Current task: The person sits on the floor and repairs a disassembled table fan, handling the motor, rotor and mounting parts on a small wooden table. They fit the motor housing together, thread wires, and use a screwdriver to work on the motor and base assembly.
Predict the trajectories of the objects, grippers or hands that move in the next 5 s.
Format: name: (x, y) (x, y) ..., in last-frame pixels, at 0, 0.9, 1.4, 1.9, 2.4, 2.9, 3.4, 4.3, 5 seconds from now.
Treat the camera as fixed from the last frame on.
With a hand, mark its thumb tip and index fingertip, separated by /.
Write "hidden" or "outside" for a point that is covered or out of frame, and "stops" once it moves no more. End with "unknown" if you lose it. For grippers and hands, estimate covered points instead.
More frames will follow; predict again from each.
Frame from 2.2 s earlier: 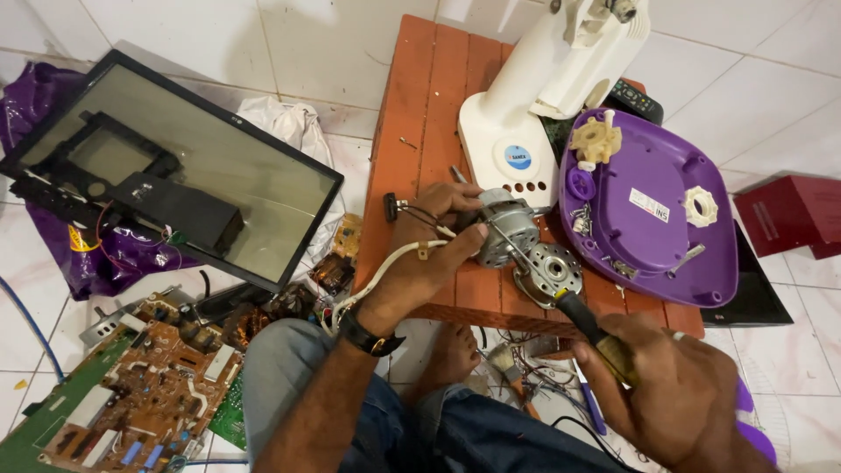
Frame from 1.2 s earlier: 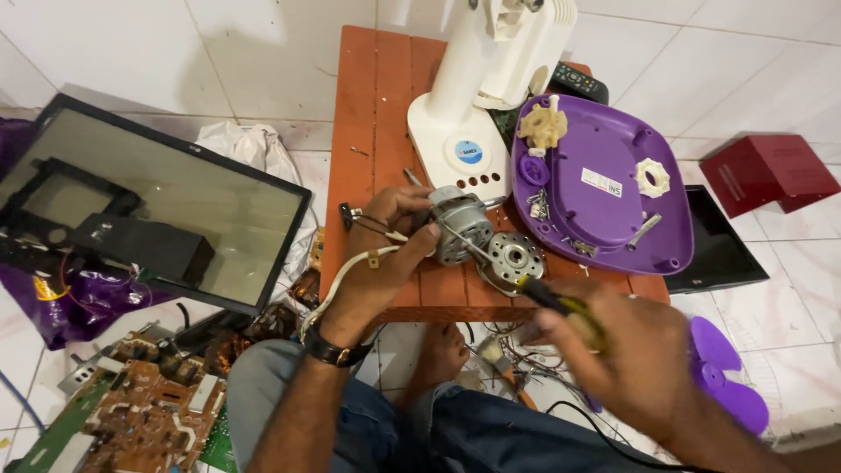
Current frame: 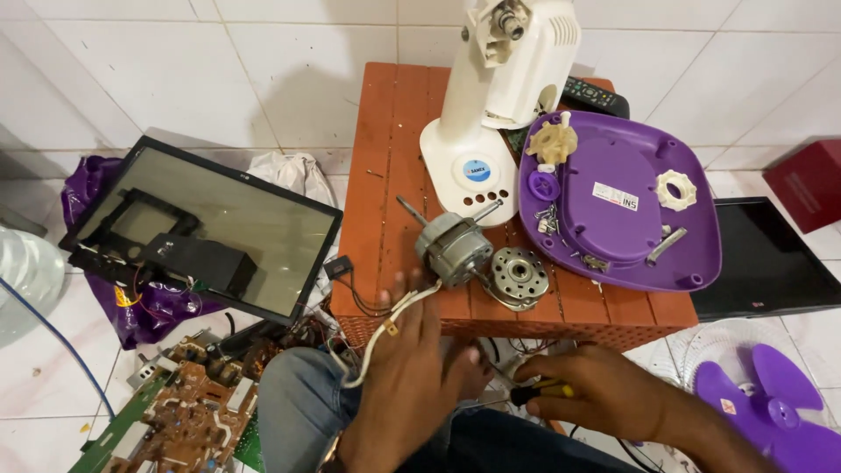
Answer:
grey metal fan motor with shaft and wires: (455, 248) (440, 234) (392, 161) (400, 212) (411, 233) (420, 238) stops
black and yellow screwdriver: (522, 393) (508, 395) (511, 385) (489, 384) (487, 380) (504, 401) (495, 400) stops
left hand: (469, 354)/(432, 299) (464, 252)/(449, 208) (358, 202)/(359, 115) (381, 229)/(387, 202) (397, 248)/(388, 207) (412, 255)/(397, 206) (420, 263)/(406, 209) (422, 265)/(405, 212) (419, 260)/(400, 206)
right hand: (537, 411)/(523, 393) (531, 410)/(514, 391) (530, 409)/(512, 396) (504, 390)/(493, 388) (501, 378)/(475, 369) (508, 400)/(494, 393) (551, 421)/(539, 416) (577, 225)/(562, 211) (553, 226)/(558, 228)

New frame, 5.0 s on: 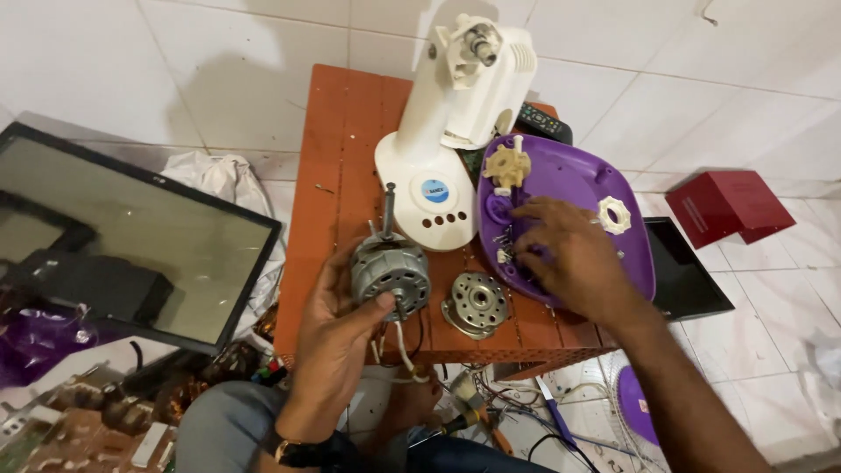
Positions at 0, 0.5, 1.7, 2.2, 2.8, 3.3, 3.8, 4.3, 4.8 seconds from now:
grey metal fan motor with shaft and wires: (390, 276) (392, 281) (393, 283) (399, 282) (406, 305) (419, 314) (417, 297) (405, 303) (402, 315)
left hand: (392, 301)/(367, 237) (393, 309)/(370, 243) (398, 311)/(374, 244) (399, 316)/(376, 245) (407, 346)/(388, 263) (421, 346)/(410, 269) (438, 313)/(417, 261) (417, 314)/(407, 267) (403, 330)/(403, 273)
right hand: (521, 258)/(526, 261) (477, 286)/(475, 276) (438, 278)/(442, 271) (438, 276)/(437, 248) (451, 304)/(442, 275) (456, 313)/(462, 279) (453, 312)/(460, 282) (524, 257)/(524, 246) (521, 249)/(515, 238)

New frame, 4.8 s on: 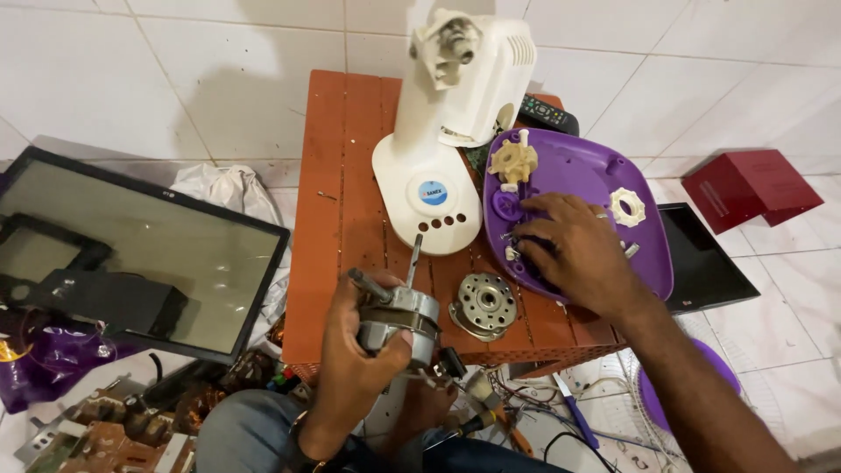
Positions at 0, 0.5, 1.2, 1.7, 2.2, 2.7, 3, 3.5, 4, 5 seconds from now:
grey metal fan motor with shaft and wires: (399, 326) (395, 336) (405, 362) (403, 367) stops
left hand: (402, 342)/(398, 283) (402, 360)/(397, 299) (423, 390)/(407, 333) (418, 396)/(409, 340) (418, 399)/(410, 345) (420, 402)/(411, 347) (422, 401)/(411, 350) (427, 387)/(410, 332) (432, 383)/(432, 339) (428, 388)/(432, 340)
right hand: (523, 248)/(517, 236) (508, 233)/(511, 224) (448, 332)/(437, 318) (453, 351)/(435, 341) (449, 354)/(432, 347) (446, 363)/(436, 354) (453, 363)/(441, 352) (444, 378)/(438, 361) (449, 372)/(443, 356) (456, 362)/(442, 356)

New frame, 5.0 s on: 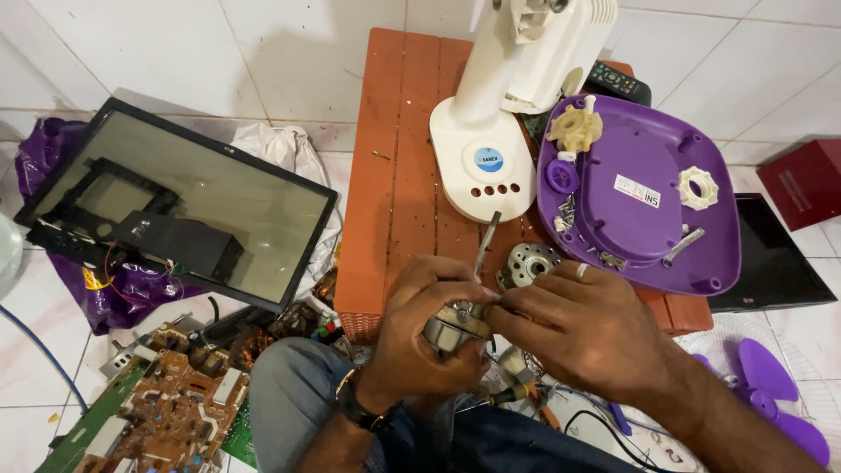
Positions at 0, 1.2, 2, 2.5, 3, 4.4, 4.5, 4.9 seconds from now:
grey metal fan motor with shaft and wires: (457, 325) (455, 313) (462, 308) (463, 295) (459, 285) (442, 274) (441, 272) (437, 219)
black and yellow screwdriver: (499, 398) (499, 398) (499, 398) (499, 398) (499, 398) hidden hidden (596, 397)
left hand: (478, 345)/(488, 298) (475, 341)/(468, 274) (479, 333)/(489, 282) (487, 330)/(492, 283) (476, 294)/(479, 269) (443, 249)/(441, 238) (443, 244)/(440, 235) (443, 189)/(440, 189)
right hand: (508, 323)/(495, 316) (509, 324)/(502, 313) (512, 317)/(503, 306) (512, 305)/(507, 298) (505, 290)/(509, 270) (493, 386)/(489, 403) (498, 397)/(493, 413) (598, 412)/(585, 420)

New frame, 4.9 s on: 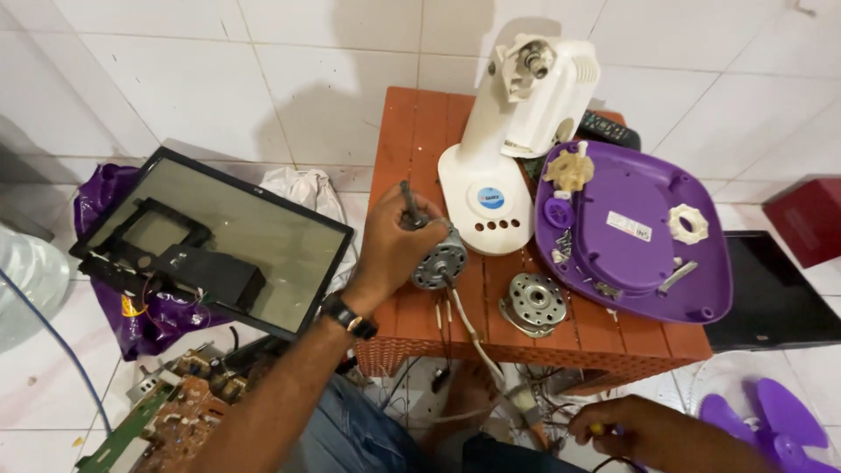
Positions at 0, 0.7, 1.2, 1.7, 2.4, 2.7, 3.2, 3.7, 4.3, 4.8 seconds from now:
grey metal fan motor with shaft and wires: (435, 255) (450, 243) (452, 248) stops
black and yellow screwdriver: (594, 428) (570, 286) (547, 293) (534, 295) (531, 292) (536, 286) (537, 287) (520, 292) (529, 286) (529, 284)
left hand: (440, 228)/(438, 228) (456, 219)/(452, 214) (456, 220)/(454, 216) (456, 223)/(452, 218) stops
right hand: (599, 445)/(586, 453) (590, 333)/(588, 288) (565, 329)/(555, 282) (553, 331)/(545, 285) (551, 330)/(544, 287) (570, 310)/(557, 282) (553, 329)/(551, 295) (530, 331)/(557, 298) (554, 335)/(578, 306) (553, 332)/(585, 290)

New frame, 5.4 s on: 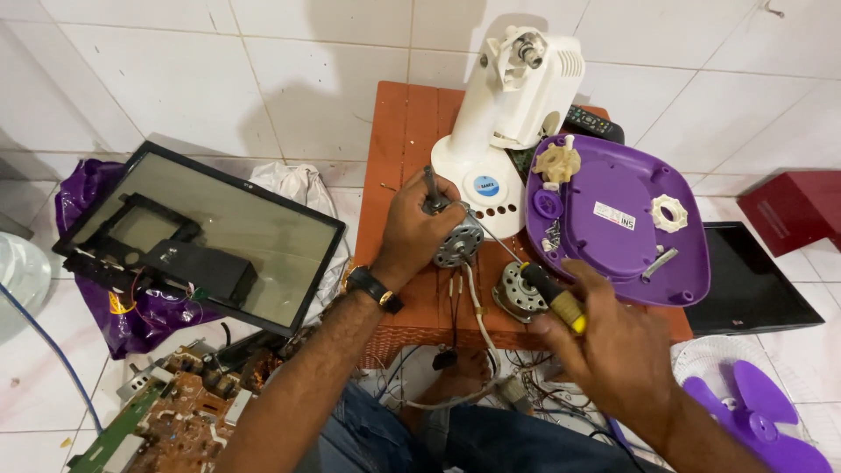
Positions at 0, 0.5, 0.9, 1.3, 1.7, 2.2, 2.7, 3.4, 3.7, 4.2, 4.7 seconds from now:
left hand: (457, 210)/(454, 206) (457, 211)/(455, 206) (456, 209)/(453, 205) (456, 210)/(455, 206) (457, 211)/(455, 205) (456, 209)/(455, 205) (457, 211)/(460, 205) (457, 211)/(461, 207) (453, 196)/(461, 204) stops
right hand: (539, 312)/(580, 266) (543, 313)/(564, 293) (555, 309)/(580, 284) (553, 310)/(581, 279) (549, 317)/(570, 289) (546, 314)/(567, 291) (563, 307)/(578, 284) (558, 306)/(583, 269) (555, 309)/(586, 262) (550, 304)/(581, 276) (537, 316)/(555, 277)

